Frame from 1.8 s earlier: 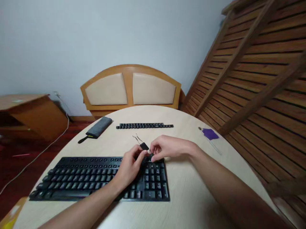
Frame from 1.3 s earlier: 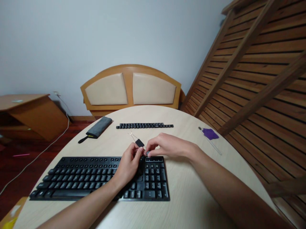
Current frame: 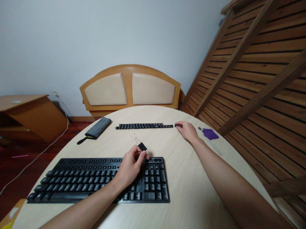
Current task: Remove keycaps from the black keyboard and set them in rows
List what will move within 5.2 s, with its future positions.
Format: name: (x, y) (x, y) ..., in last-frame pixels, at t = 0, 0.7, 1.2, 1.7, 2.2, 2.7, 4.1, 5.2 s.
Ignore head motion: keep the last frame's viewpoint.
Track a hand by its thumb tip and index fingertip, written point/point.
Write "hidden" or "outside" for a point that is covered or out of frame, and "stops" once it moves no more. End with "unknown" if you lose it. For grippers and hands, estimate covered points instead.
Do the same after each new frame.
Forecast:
black binder clip: (142, 146) (142, 147) (142, 147) (143, 147) (146, 150) (150, 155) (154, 159) (146, 148)
left hand: (147, 151)/(146, 157) (147, 151)/(146, 157) (147, 151)/(146, 157) (147, 151)/(146, 157) (149, 154)/(147, 159) (153, 159)/(153, 163) (154, 163)/(153, 167) (149, 152)/(148, 158)
right hand: (177, 127)/(175, 125) (176, 127)/(174, 124) (175, 127)/(174, 124) (175, 127)/(173, 124) (175, 128)/(173, 124) (168, 134)/(166, 133) (163, 170)/(159, 166) (156, 165)/(154, 159)

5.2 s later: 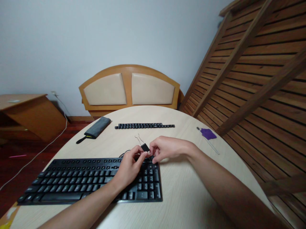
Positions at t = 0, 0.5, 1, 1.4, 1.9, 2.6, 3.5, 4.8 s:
black keyboard: (94, 180) (94, 180) (94, 180) (94, 180) (94, 180) (94, 180) (94, 180) (175, 176)
black binder clip: (145, 148) (139, 144) (138, 143) (140, 145) (141, 146) (142, 146) (137, 144) (114, 143)
black keycap: (152, 158) (148, 154) (149, 154) (158, 137) (178, 126) stops
left hand: (148, 152)/(146, 157) (143, 148)/(141, 154) (143, 147)/(141, 153) (145, 148)/(143, 154) (146, 149)/(144, 155) (146, 150)/(145, 155) (141, 148)/(141, 152) (119, 147)/(119, 152)
right hand: (154, 164)/(153, 158) (148, 160)/(148, 152) (150, 161)/(146, 155) (158, 141)/(156, 137) (178, 128)/(176, 125) (177, 127)/(176, 125) (147, 150)/(147, 153) (209, 161)/(202, 159)

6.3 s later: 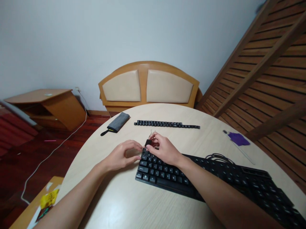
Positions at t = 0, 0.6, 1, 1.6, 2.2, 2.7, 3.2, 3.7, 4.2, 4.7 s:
black binder clip: (149, 143) (149, 144) (147, 147) (147, 149) (147, 146) (148, 145) (155, 136) (155, 135) (154, 136) (153, 137)
black keycap: (144, 157) (144, 157) (144, 157) (144, 157) (144, 157) (145, 156) (146, 155) (137, 129) (136, 127) (136, 126)
left hand: (141, 158)/(143, 154) (142, 160)/(145, 152) (143, 161)/(146, 154) (143, 161)/(145, 158) (143, 160)/(146, 159) (144, 158)/(145, 155) (144, 157)/(145, 155) (137, 130)/(136, 128) (135, 127)/(134, 126) (135, 127)/(134, 125)
right hand: (148, 146)/(149, 142) (148, 147)/(149, 141) (146, 151)/(142, 146) (144, 153)/(142, 156) (145, 150)/(144, 154) (144, 149)/(144, 151) (151, 139)/(150, 141) (151, 138)/(151, 140) (151, 140)/(150, 142) (150, 141)/(150, 144)

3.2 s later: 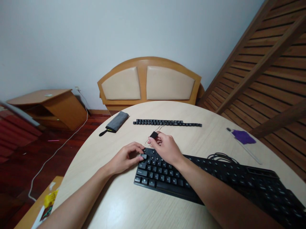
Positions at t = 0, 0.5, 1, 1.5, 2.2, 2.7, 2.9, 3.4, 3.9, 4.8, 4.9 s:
black keyboard: (210, 181) (210, 181) (210, 181) (210, 181) (210, 181) (210, 181) (210, 181) (204, 176) stops
black binder clip: (154, 135) (154, 135) (153, 136) (152, 137) (151, 139) (154, 138) (153, 139) (154, 142) (156, 142) (145, 153) (145, 152)
black keycap: (144, 156) (136, 129) (135, 126) stops
left hand: (143, 157)/(144, 155) (136, 130)/(135, 127) (134, 126)/(133, 125) (134, 126)/(133, 124) (134, 124)/(133, 121) (143, 152)/(151, 145) (146, 158)/(153, 149) (143, 154)/(149, 148) (141, 154)/(145, 152) (143, 165)/(147, 156) (143, 165)/(147, 155)
right hand: (149, 139)/(149, 141) (150, 138)/(150, 140) (150, 140)/(149, 142) (149, 141)/(149, 144) (147, 141)/(146, 146) (149, 139)/(148, 141) (148, 140)/(147, 141) (150, 145)/(149, 148) (150, 143)/(147, 143) (143, 155)/(144, 158) (143, 156)/(144, 159)

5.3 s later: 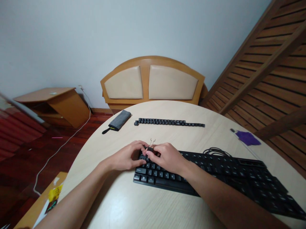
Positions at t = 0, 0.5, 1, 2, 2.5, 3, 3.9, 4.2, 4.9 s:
black binder clip: (150, 150) (154, 144) (156, 141) (158, 138) stops
black keycap: hidden (148, 158) (149, 155) (151, 149) (151, 151) (145, 129) (141, 125) (140, 125) (138, 124)
left hand: (145, 162)/(147, 156) (147, 162)/(148, 157) (149, 157)/(150, 154) (147, 150)/(152, 147) (148, 152)/(152, 150) (143, 131)/(144, 128) (139, 126)/(141, 124) (139, 126)/(140, 124) (136, 126)/(138, 122)
right hand: (147, 154)/(147, 157) (150, 145)/(149, 152) (151, 143)/(151, 149) (154, 139)/(152, 145) stops

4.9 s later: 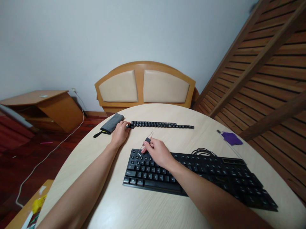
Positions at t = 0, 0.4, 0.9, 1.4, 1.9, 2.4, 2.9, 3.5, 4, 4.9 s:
black binder clip: (148, 141) (147, 141) (148, 141) (144, 145) (143, 149) (143, 154) (146, 148) (146, 147) (150, 142) (157, 133)
black keycap: hidden hidden hidden hidden hidden hidden hidden hidden (144, 156) (147, 144)
left hand: (129, 128)/(131, 124) (129, 128)/(131, 124) (136, 134)/(136, 134) (137, 157)/(138, 151) (136, 154)/(139, 149) (136, 160)/(142, 151) (138, 161)/(140, 151) (140, 164)/(141, 155) (143, 160)/(144, 155) (146, 146)/(149, 144)
right hand: (144, 142)/(143, 148) (144, 142)/(142, 148) (143, 142)/(142, 145) (140, 147)/(140, 152) (140, 152)/(142, 157) (140, 157)/(145, 161) (142, 150)/(146, 157) (143, 150)/(144, 155) (145, 144)/(144, 151) (152, 133)/(150, 138)

